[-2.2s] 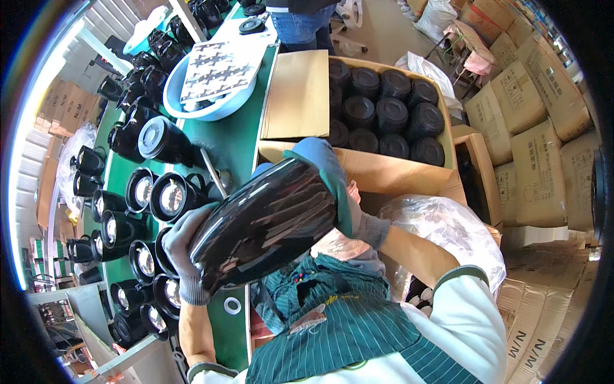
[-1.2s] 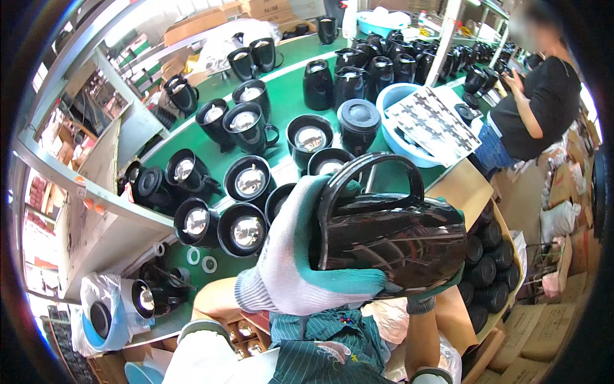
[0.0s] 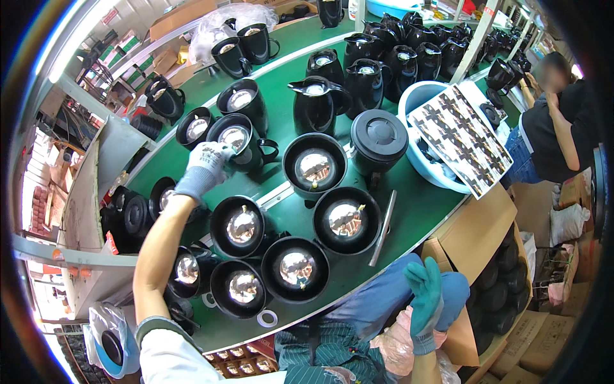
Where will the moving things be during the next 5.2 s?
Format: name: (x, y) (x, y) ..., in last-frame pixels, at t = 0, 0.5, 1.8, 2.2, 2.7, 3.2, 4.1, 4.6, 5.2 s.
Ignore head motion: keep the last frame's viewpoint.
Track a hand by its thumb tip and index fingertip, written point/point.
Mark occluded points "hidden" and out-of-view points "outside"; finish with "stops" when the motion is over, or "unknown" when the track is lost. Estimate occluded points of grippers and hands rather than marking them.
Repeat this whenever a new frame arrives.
glossy black thermos jug: (237, 143) (297, 195) (375, 292) (381, 302) (380, 341) (405, 333) (400, 337) (390, 340) (406, 356)
round black base cap: hidden hidden hidden (487, 289) (420, 366) (448, 334) (454, 360) (445, 365) (452, 348)
left hand: (228, 175)/(232, 154) (238, 246)/(255, 238) (372, 294)/(379, 275) (372, 305)/(383, 284) (353, 322)/(370, 307) (371, 316)/(374, 296) (356, 297)/(364, 283) (356, 301)/(365, 284) (378, 335)/(388, 310)
right hand: (429, 288)/(429, 262) (354, 324)/(379, 290) (442, 276)/(474, 256) (463, 301)/(495, 278) outside/(428, 361) (438, 356)/(447, 311) outside/(474, 322) outside/(469, 343) (436, 366)/(463, 329)

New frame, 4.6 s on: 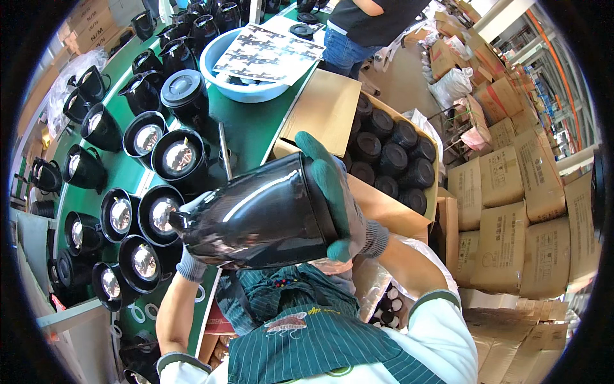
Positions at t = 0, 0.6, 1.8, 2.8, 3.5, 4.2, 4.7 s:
glossy black thermos jug: (254, 215) (276, 220) (291, 197) (244, 277) (259, 235) (234, 221) (108, 133)
round black base cap: (322, 202) (342, 198) (365, 203) (240, 278) (309, 220) (308, 187) hidden
left hand: (216, 207)/(217, 191) (226, 207)/(218, 181) (174, 223)/(163, 175) (208, 264)/(225, 243) (186, 259)/(197, 233) (215, 282)/(138, 184) (115, 137)/(102, 106)
right hand: (326, 250)/(324, 165) (342, 224)/(338, 176) (371, 213)/(355, 155) (307, 316)/(307, 282) (315, 237)/(319, 179) (297, 206)/(286, 166) (288, 193)/(289, 164)

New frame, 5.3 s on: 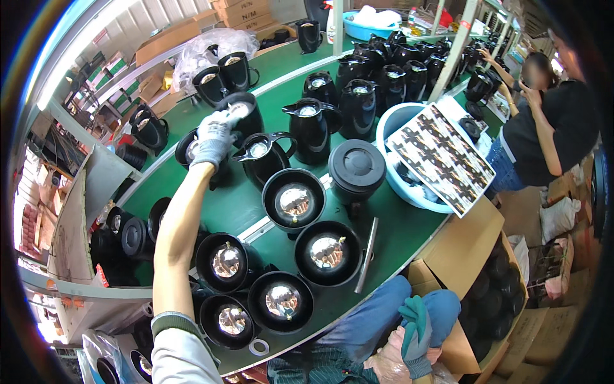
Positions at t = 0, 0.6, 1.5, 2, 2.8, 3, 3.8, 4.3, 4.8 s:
glossy black thermos jug: (243, 115) (388, 322) (372, 325) (370, 330) (378, 358) (374, 368) (393, 353) (388, 358) (382, 361)
round black base cap: hidden hidden (505, 359) (483, 343) outside outside (462, 382) (447, 378) outside
left hand: (232, 135)/(238, 117) (300, 361)/(334, 340) (381, 323)/(383, 299) (366, 331)/(369, 317) (343, 321)/(349, 320) (342, 333)/(349, 330) (368, 344)/(378, 332) (359, 351)/(374, 338) (354, 355)/(367, 341)
right hand: (408, 325)/(418, 300) (392, 375)/(443, 344) (440, 378)/(454, 355) (471, 346)/(502, 335) outside/(455, 365) outside/(449, 379) (422, 365)/(440, 331) (428, 350)/(433, 325) (427, 370)/(429, 330)

